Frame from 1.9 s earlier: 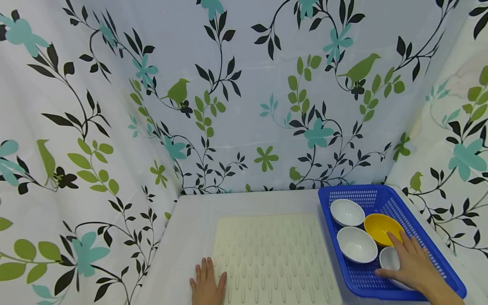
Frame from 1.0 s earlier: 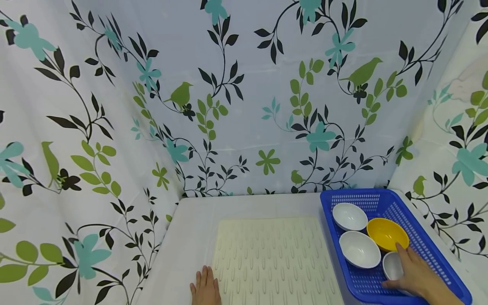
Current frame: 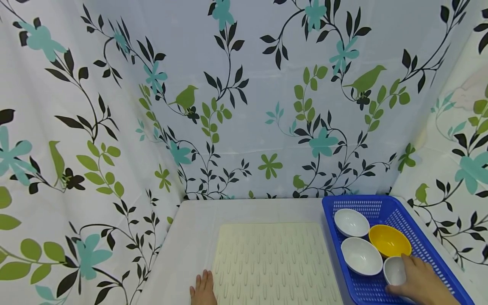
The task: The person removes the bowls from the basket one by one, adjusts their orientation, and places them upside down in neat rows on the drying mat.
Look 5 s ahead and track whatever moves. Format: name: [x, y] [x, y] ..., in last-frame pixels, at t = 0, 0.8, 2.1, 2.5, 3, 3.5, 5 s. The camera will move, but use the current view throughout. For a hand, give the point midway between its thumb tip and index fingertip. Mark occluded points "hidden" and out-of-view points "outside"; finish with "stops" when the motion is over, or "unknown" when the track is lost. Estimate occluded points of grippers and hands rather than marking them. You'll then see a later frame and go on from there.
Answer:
white bowl: [397, 272] [384, 251] [317, 255] [299, 264] [283, 273] [270, 283] [264, 274]
left hand: [212, 284] [209, 283] [206, 281] [206, 282] [235, 275] [259, 283] [253, 276]
right hand: [389, 275] [372, 245] [305, 252] [287, 261] [272, 271] [259, 279] [268, 264]

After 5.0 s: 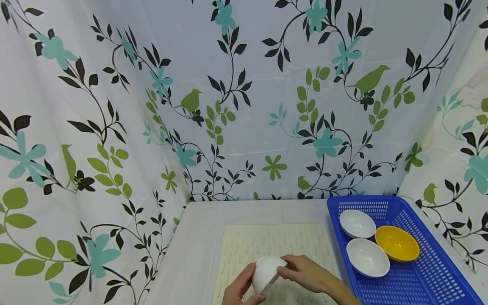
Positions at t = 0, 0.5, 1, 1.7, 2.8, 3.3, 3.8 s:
white bowl: [268, 274] [270, 278] [263, 270] [251, 257] [246, 253] stops
left hand: [257, 276] [256, 280] [249, 271] [241, 256] [238, 252] stops
right hand: [272, 264] [271, 271] [264, 263] [253, 253] stops

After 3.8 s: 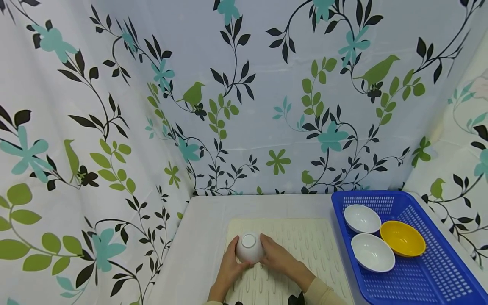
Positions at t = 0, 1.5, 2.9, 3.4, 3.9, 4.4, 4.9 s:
white bowl: [373, 252] [373, 252] [367, 252] [368, 249] [368, 246] [368, 231] [343, 235]
right hand: [257, 246] [345, 226] [362, 253] unknown

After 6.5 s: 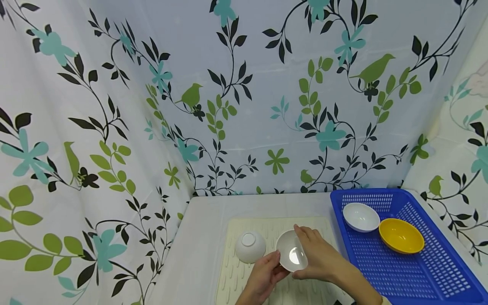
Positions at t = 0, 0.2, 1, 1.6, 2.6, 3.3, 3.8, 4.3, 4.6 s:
right hand: [288, 249] [287, 250] [294, 234] [293, 246] [287, 249] [284, 246] stops

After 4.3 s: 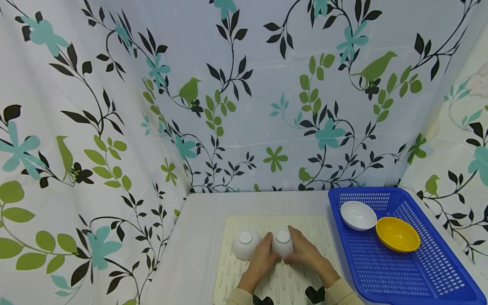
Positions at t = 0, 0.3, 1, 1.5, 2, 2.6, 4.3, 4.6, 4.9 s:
yellow bowl: [398, 235] [398, 235] [398, 235] [398, 235] [398, 235] [390, 232] [390, 237] [389, 233] [384, 228]
right hand: [282, 243] [283, 242] [286, 239] [311, 232] [356, 227] [383, 232] [387, 237] [388, 234] [381, 227]

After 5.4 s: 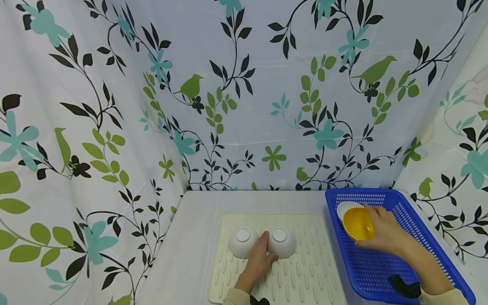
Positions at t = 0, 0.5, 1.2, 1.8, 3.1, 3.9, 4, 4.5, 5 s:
yellow bowl: [360, 225] [338, 229] [313, 239] [295, 247] [286, 253] [283, 253] [283, 254] [282, 258] [262, 259]
left hand: [268, 242] [269, 242] [268, 244] [272, 245] [271, 247] [264, 245] [266, 247] [266, 253] [247, 258]
right hand: [354, 224] [331, 229] [306, 238] [288, 245] [277, 252] [284, 237] [282, 239] [278, 247] [261, 254]

